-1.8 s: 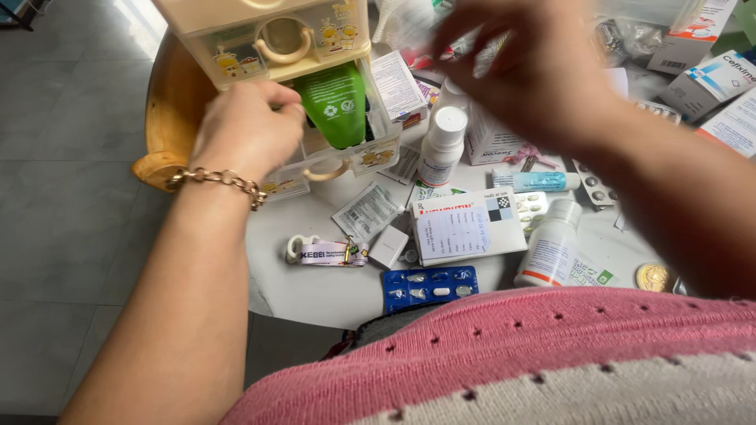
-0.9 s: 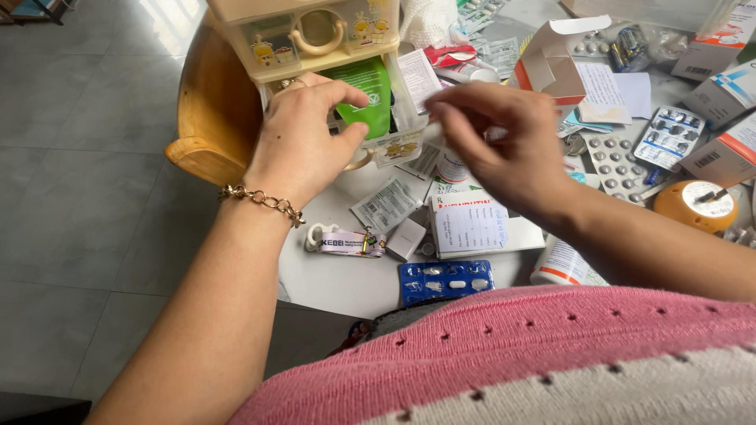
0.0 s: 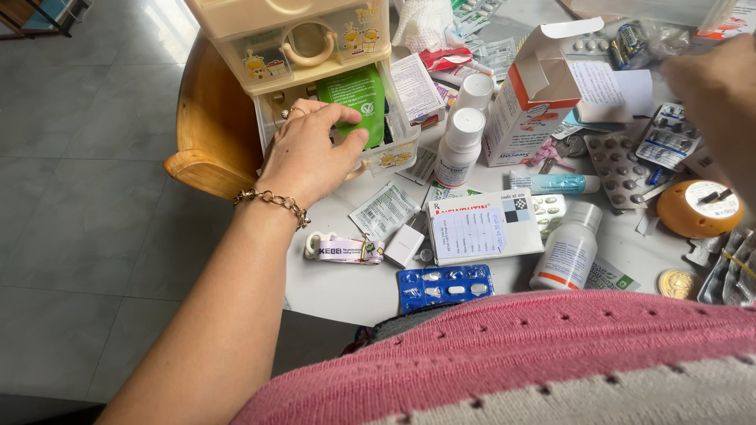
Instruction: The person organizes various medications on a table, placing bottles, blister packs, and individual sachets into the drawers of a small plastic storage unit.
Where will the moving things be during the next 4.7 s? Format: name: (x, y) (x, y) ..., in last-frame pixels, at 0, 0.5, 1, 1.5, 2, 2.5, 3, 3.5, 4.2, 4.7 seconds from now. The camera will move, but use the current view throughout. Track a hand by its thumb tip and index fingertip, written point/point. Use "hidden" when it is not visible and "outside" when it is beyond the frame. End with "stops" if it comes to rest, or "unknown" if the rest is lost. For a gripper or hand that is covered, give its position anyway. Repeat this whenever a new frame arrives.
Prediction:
white and blue Cefixime box: (711, 111) (715, 113) (709, 56) (631, 237) (493, 217) (464, 217) (496, 177) (503, 173) (531, 181) (535, 166)
left hand: (362, 137)/(354, 124) (364, 133)/(365, 121) (446, 94)/(459, 80) (586, 259)/(573, 160) (477, 156)/(473, 184) (477, 175)/(474, 192) (463, 174)/(470, 173) (480, 169)/(474, 184) (483, 180)/(487, 187) (480, 168)/(480, 173)
right hand: (667, 134)/(683, 103) (676, 99)/(691, 95) (693, 73)/(719, 52) (587, 181)/(540, 154) (486, 237)/(480, 148) (484, 236)/(468, 158) (500, 213)/(487, 141) (493, 206)/(490, 127) (491, 214)/(489, 133) (499, 204)/(499, 119)

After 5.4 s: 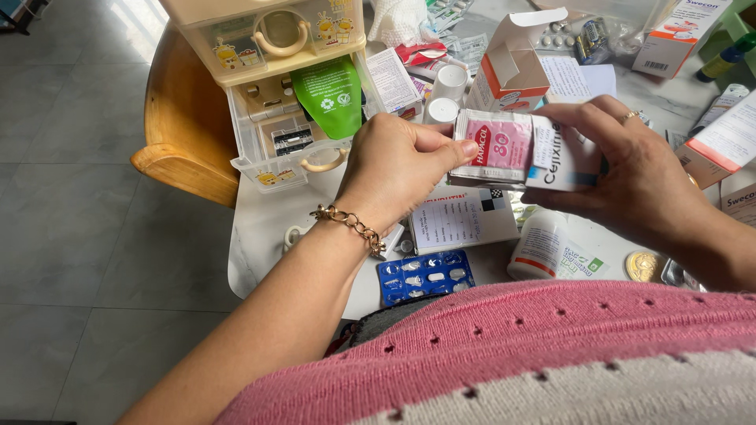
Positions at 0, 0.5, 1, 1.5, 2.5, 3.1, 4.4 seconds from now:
white and blue Cefixime box: (561, 157) (629, 202) (629, 202) (629, 202) (629, 202) (608, 205) (590, 186)
stack of pink and white sachets: (493, 148) (510, 152) (494, 120) (500, 114) (474, 141) (461, 172) (461, 171)
left hand: (469, 148)/(452, 152) (473, 146)/(461, 148) (502, 103)/(512, 122) (487, 115)/(499, 111) (479, 133)/(487, 134) (478, 166)/(484, 168) (477, 184)/(467, 190)
right hand: (538, 199)/(544, 119) (587, 148)/(608, 93) (523, 110)/(506, 124) (541, 97)/(527, 105) (504, 140)/(483, 139) (589, 201)/(619, 181) (560, 139)/(556, 134)

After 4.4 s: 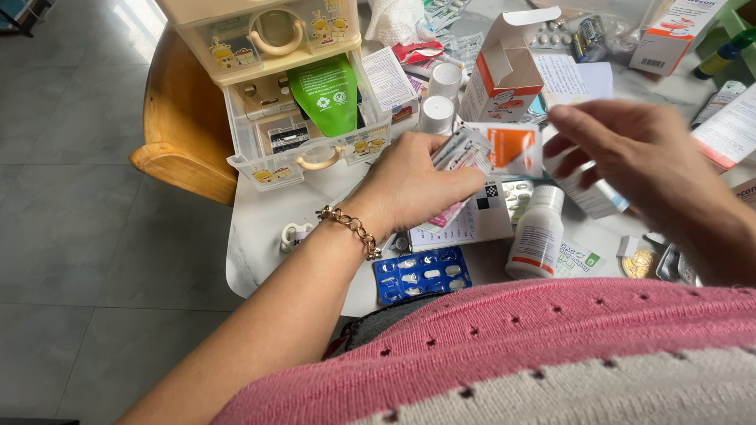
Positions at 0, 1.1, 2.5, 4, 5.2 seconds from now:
white and blue Cefixime box: (587, 179) hidden (591, 211) stops
stack of pink and white sachets: (458, 165) (436, 146) (424, 151) (593, 111) (578, 126)
orange and white sachet: (506, 149) (515, 130) (525, 137) (624, 112) (623, 144)
open orange and white Swecon box: (504, 77) (504, 77) (504, 77) (504, 77) (543, 41)
white Augmentin box with handwritten label: (463, 220) (463, 220) (463, 220) (463, 220) (470, 188)
left hand: (474, 177)/(464, 184) (441, 142)/(451, 136) (444, 152)/(445, 139) (427, 162)/(424, 148) (470, 221)/(434, 161)
right hand: (557, 133)/(554, 129) (537, 150)/(525, 143) (562, 116)/(560, 118) (612, 103)/(629, 107) (555, 56)/(563, 64)

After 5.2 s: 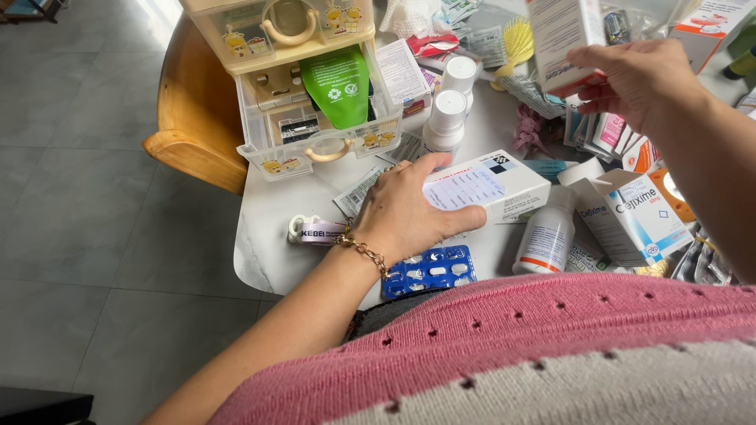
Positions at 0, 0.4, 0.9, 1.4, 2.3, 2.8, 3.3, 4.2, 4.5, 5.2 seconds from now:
open orange and white Swecon box: (566, 39) (533, 61) (512, 52) stops
white Augmentin box with handwritten label: (484, 191) (441, 193) (507, 164) (478, 135) stops
white bottle with orange stripe: (547, 234) (547, 234) (547, 234) (539, 233) (560, 110) (542, 121) (532, 126) stops
small white charger plug: hidden hidden hidden (387, 225) (392, 220) (397, 216) (416, 206) hidden hidden hidden
bundle of silver blister packs: (706, 262) (706, 262) (706, 262) (706, 262) (706, 262) (706, 262) (711, 263) (714, 264) outside outside
left hand: (479, 223)/(445, 160) (445, 220)/(421, 162) (460, 211)/(436, 140) (379, 257)/(380, 199) (402, 246)/(391, 211) (403, 239)/(396, 204) (422, 229)/(413, 187) (588, 192)/(600, 172) outside outside
right hand: (576, 55)/(583, 64) (562, 106)/(559, 90) (541, 187)/(526, 139) (530, 216)/(570, 156) (549, 128)/(618, 41) (536, 137)/(558, 83) (522, 144)/(536, 107) (712, 255)/(724, 247) (745, 238)/outside outside

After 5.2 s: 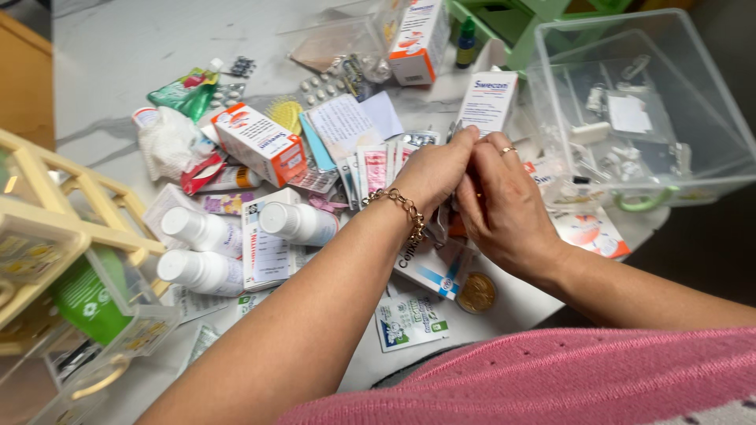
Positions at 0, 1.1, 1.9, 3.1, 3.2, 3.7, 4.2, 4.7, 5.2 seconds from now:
open orange and white Swecon box: (259, 144) (259, 144) (259, 144) (259, 144) (259, 144) (259, 144) (259, 144) (259, 144) (312, 115)
white Augmentin box with handwritten label: (269, 242) (269, 242) (269, 242) (269, 242) (269, 242) (269, 242) (264, 259) (265, 268) (265, 268)
small white charger plug: hidden hidden hidden (253, 389) (248, 377) (236, 373) hidden hidden hidden
bundle of silver blister packs: (455, 207) (400, 171) (389, 168) (294, 290) stops
left hand: (475, 127)/(474, 166) (387, 120)/(396, 156) (363, 131)/(364, 146) outside/(239, 384) (246, 418)/(234, 378) (230, 410)/(215, 373) (251, 348)/(165, 314) (266, 349)/(230, 296) (248, 354)/(232, 297)
right hand: (462, 179)/(465, 164) (409, 208)/(432, 208) (443, 232)/(449, 228) (296, 359)/(290, 326) (298, 369)/(287, 325) (260, 334)/(274, 286) (249, 316)/(271, 281) (296, 193)/(310, 184) (318, 129)/(344, 104)

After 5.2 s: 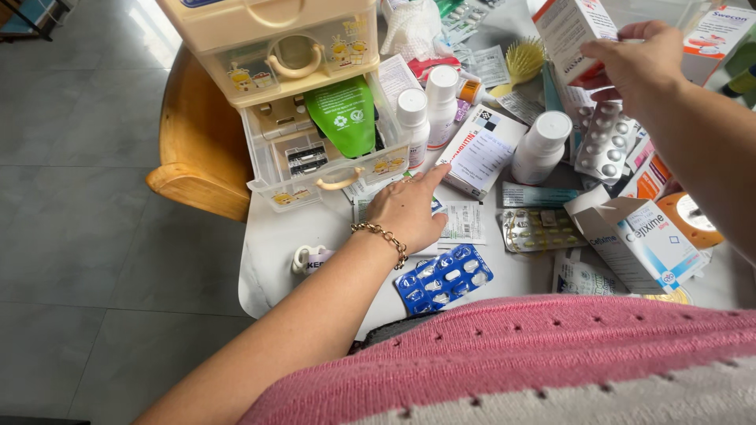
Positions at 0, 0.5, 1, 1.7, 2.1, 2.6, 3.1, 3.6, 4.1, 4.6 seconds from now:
open orange and white Swecon box: (575, 35) (597, 43) stops
clear plastic drawer with cream handle: (326, 143) (326, 143) (326, 143) (326, 143) (326, 143) (326, 143) (305, 122) (298, 114) stops
left hand: (441, 220)/(444, 165) (443, 218)/(445, 161) (441, 221)/(444, 165) (439, 218)/(435, 176) (361, 220)/(361, 207) (283, 209)/(238, 190) (259, 132)/(182, 86) (281, 148)/(238, 121) (406, 143)/(403, 94) (456, 107)/(451, 63)
right hand: (584, 48)/(617, 36) (534, 129)/(548, 95) (596, 94)/(591, 86) (631, 98)/(640, 88) (634, 91)/(634, 107) (440, 206)/(438, 199) (406, 151)/(397, 104) (421, 153)/(408, 123) (587, 149)/(576, 139) (638, 78)/(646, 59)

